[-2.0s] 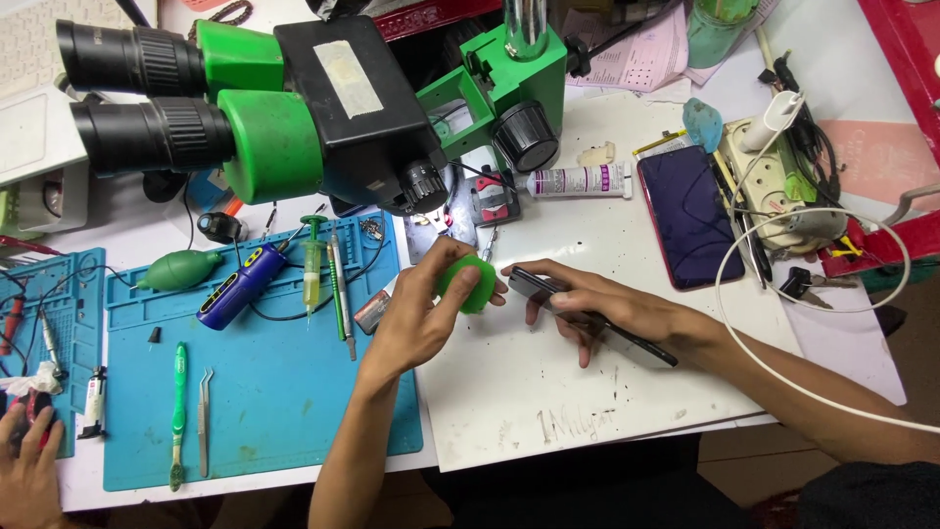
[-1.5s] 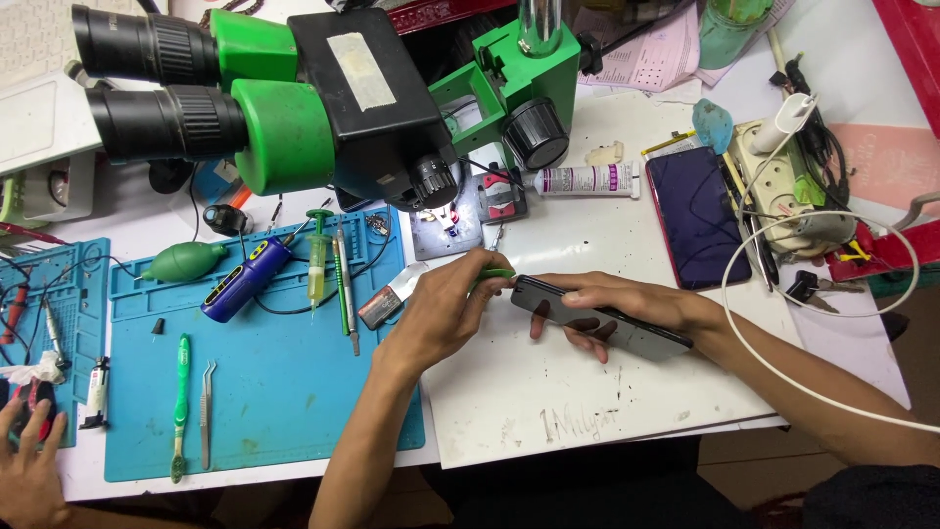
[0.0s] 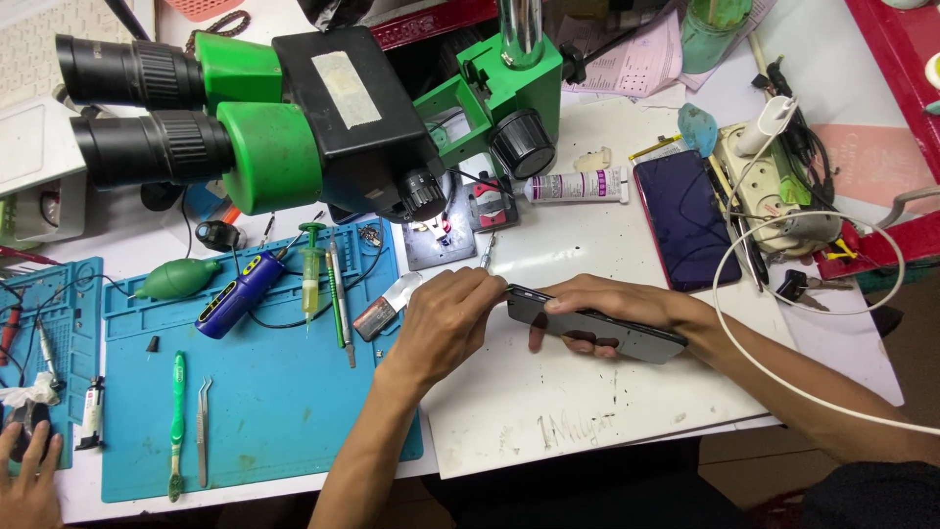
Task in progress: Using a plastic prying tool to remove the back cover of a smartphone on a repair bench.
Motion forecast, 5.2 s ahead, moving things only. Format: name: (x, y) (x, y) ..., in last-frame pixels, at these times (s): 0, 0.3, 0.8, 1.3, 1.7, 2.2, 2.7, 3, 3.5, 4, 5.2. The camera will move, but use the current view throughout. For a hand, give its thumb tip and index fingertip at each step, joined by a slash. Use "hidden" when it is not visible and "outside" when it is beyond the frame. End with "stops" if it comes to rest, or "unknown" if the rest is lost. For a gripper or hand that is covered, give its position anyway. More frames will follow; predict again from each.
green plastic prying tool: hidden (503, 281) (500, 279) (503, 274) (496, 276) (488, 276) (486, 289) (485, 291) (480, 294) (492, 279) (482, 294)
black smartphone: (595, 323) (597, 316) (595, 318) (595, 310) (589, 313) (579, 318) (582, 324) (581, 327) (571, 333) (565, 330) (549, 319)
left hand: (496, 287)/(502, 295) (498, 285)/(502, 292) (503, 279)/(508, 284) (505, 281)/(505, 291) (499, 280)/(499, 288) (489, 275)/(494, 274) stops
right hand: (547, 306)/(532, 336) (551, 293)/(528, 322) (559, 294)/(511, 295) (559, 267)/(511, 299) (561, 265)/(509, 298) (558, 268)/(511, 309) (569, 272)/(527, 329) (564, 278)/(522, 338) (554, 290)/(499, 326) (554, 292)/(508, 332) (556, 275)/(558, 329)

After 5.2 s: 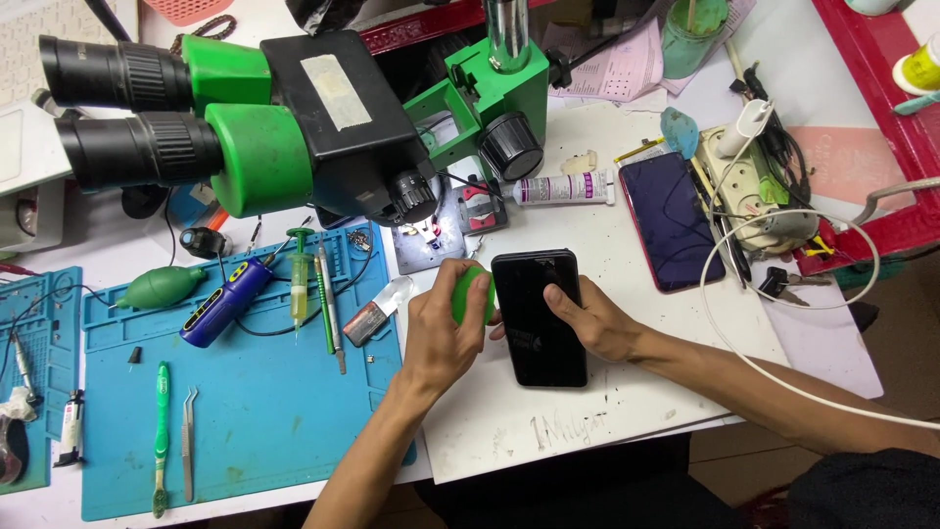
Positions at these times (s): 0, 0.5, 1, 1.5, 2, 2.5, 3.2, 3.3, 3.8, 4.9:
green plastic prying tool: (473, 295) (479, 298) (484, 299) (496, 306) (507, 306) (518, 314) (520, 319) (518, 320) (483, 299) (436, 287)
black smartphone: (539, 319) (544, 320) (546, 314) (552, 302) (560, 293) (578, 275) (581, 272) (583, 272) (591, 262) (549, 326)
left hand: (481, 277)/(486, 278) (485, 276)/(491, 279) (496, 283)/(500, 288) (510, 295)/(515, 301) (518, 294)/(522, 296) (528, 305)/(529, 311) (530, 308)/(531, 319) (530, 308)/(533, 319) (526, 294)/(499, 296) (479, 267)/(441, 282)
right hand: (545, 275)/(548, 329) (543, 271)/(537, 324) (551, 266)/(518, 300) (562, 250)/(547, 292) (580, 244)/(571, 284) (595, 222)/(538, 255) (592, 212)/(553, 241) (594, 211)/(553, 241) (623, 223)/(581, 190) (549, 328)/(504, 334)

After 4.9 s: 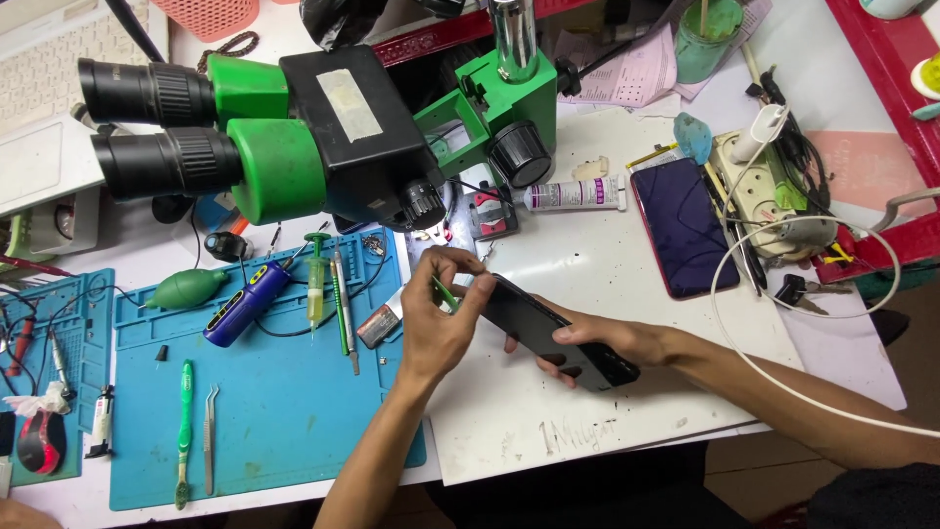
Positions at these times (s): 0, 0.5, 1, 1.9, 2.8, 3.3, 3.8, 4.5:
green plastic prying tool: (445, 292) (455, 293) (461, 289) (490, 295) hidden hidden hidden hidden
black smartphone: (555, 332) (583, 322) (586, 324) (590, 326) (592, 337) (600, 337) (592, 336) (582, 346)
left hand: (487, 274)/(450, 287) (472, 273)/(475, 283) (475, 282)/(476, 273) (489, 296)/(497, 300) (477, 324)/(490, 326) (499, 326)/(516, 318) (479, 320)/(497, 310) (465, 314)/(481, 323)
right hand: (555, 334)/(511, 340) (573, 324)/(515, 307) (580, 324)/(515, 310) (572, 324)/(507, 315) (562, 333)/(512, 329) (559, 330)/(521, 344) (559, 330)/(518, 332) (559, 337)/(517, 353)

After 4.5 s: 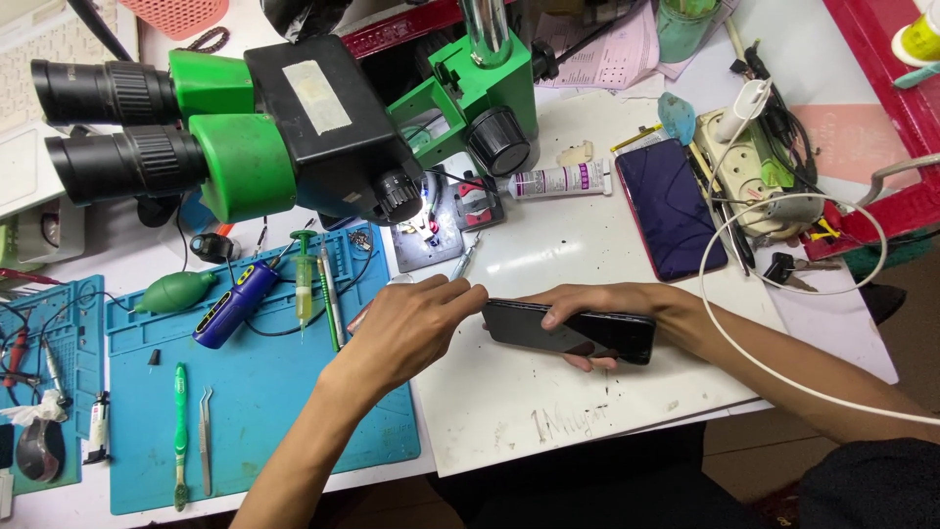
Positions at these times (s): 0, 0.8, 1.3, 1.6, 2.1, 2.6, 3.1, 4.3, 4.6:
green plastic prying tool: hidden (465, 277) (470, 279) (472, 281) (468, 286) (464, 288) (462, 289) (472, 300) (474, 300)
black smartphone: (568, 331) (567, 313) (570, 307) (573, 304) (573, 301) (573, 301) (568, 302) (544, 305) (538, 306)
left hand: (451, 303)/(468, 311) (473, 279)/(475, 281) (479, 277)/(480, 281) (480, 282)/(482, 287) (480, 283)/(482, 287) (477, 278)/(483, 284) (469, 271)/(479, 272) (477, 277)/(489, 285) (476, 278)/(489, 287)
right hand: (544, 322)/(505, 341) (541, 289)/(514, 319) (553, 281)/(514, 304) (560, 276)/(517, 299) (564, 274)/(513, 295) (563, 267)/(501, 288) (571, 277)/(508, 286) (557, 268)/(482, 296) (554, 261)/(473, 265)

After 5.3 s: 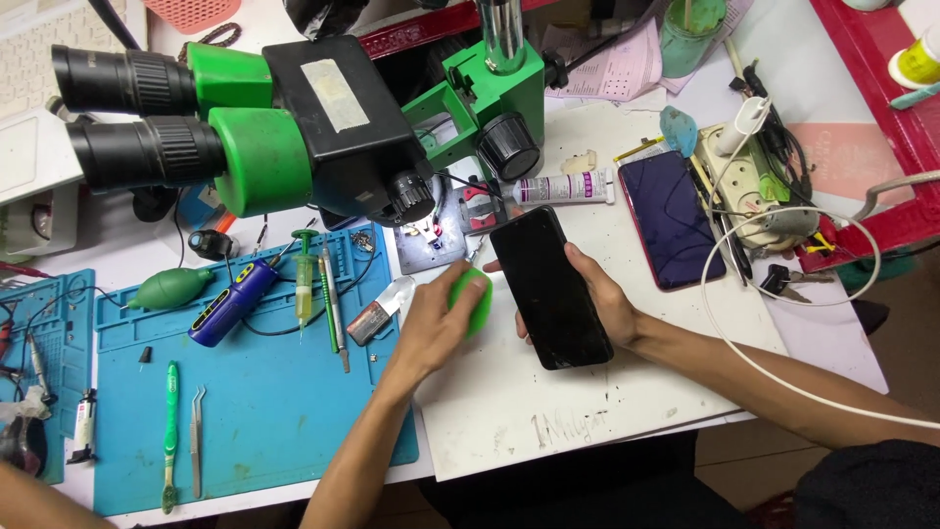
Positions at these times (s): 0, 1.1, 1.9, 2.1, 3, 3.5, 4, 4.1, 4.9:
green plastic prying tool: (472, 300) (421, 286) stops
black smartphone: (551, 288) (532, 297) (521, 285) (541, 287) (535, 289) (538, 288) (547, 308) (548, 309) (559, 331)
black phone back cover: hidden hidden (520, 285) (510, 301) (470, 305) (482, 328) (491, 346) (493, 354) (498, 364)
left hand: (472, 274)/(480, 282) (517, 311)/(509, 255) (505, 296)/(466, 240) (508, 297)/(469, 239) (475, 284)/(471, 256) (457, 285)/(451, 249) (468, 293)/(462, 279) (472, 297)/(464, 286) (468, 300)/(466, 299)
right hand: (573, 249)/(500, 282) (529, 301)/(534, 212) (551, 264)/(513, 263) (533, 289)/(508, 256) (526, 303)/(517, 243) (541, 278)/(520, 250) (545, 288)/(531, 268) (550, 293)/(542, 266) (563, 320)/(592, 297)

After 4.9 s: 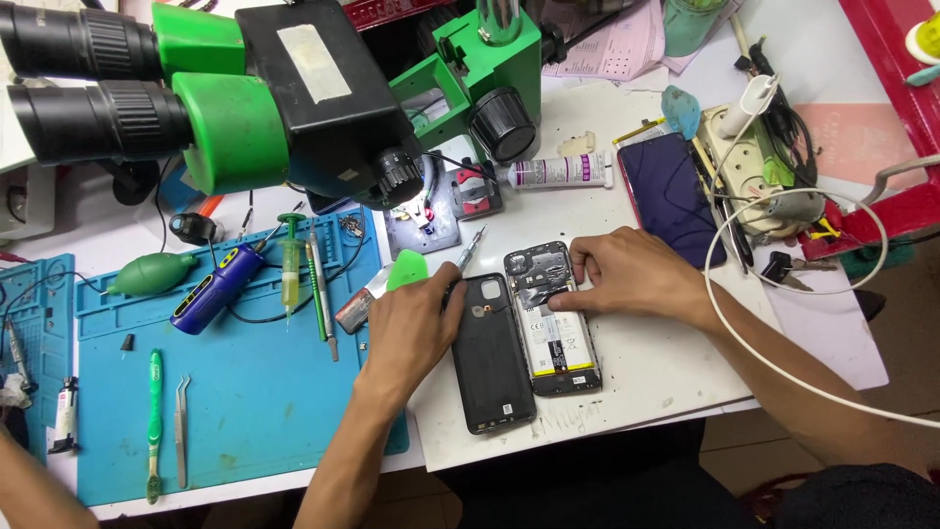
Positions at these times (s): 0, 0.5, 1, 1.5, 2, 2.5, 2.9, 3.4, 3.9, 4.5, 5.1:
left hand: (459, 287)/(457, 286) (458, 278)/(456, 284) (459, 273)/(456, 275) (448, 266)/(448, 262) (429, 259)/(430, 258) (428, 258)/(427, 257) (429, 261)/(431, 256) (431, 263)/(432, 256) (412, 258)/(419, 251) (405, 267)/(391, 257) (519, 297)/(506, 290)
right hand: (557, 307)/(587, 284) (561, 308)/(590, 286) (572, 265)/(581, 260) (581, 249)/(565, 215) (563, 233)/(563, 229) (568, 212)/(581, 227) (581, 211)/(561, 189) (586, 243)/(562, 224) (560, 230)/(539, 216) (541, 259)/(533, 254) (534, 281)/(527, 269)

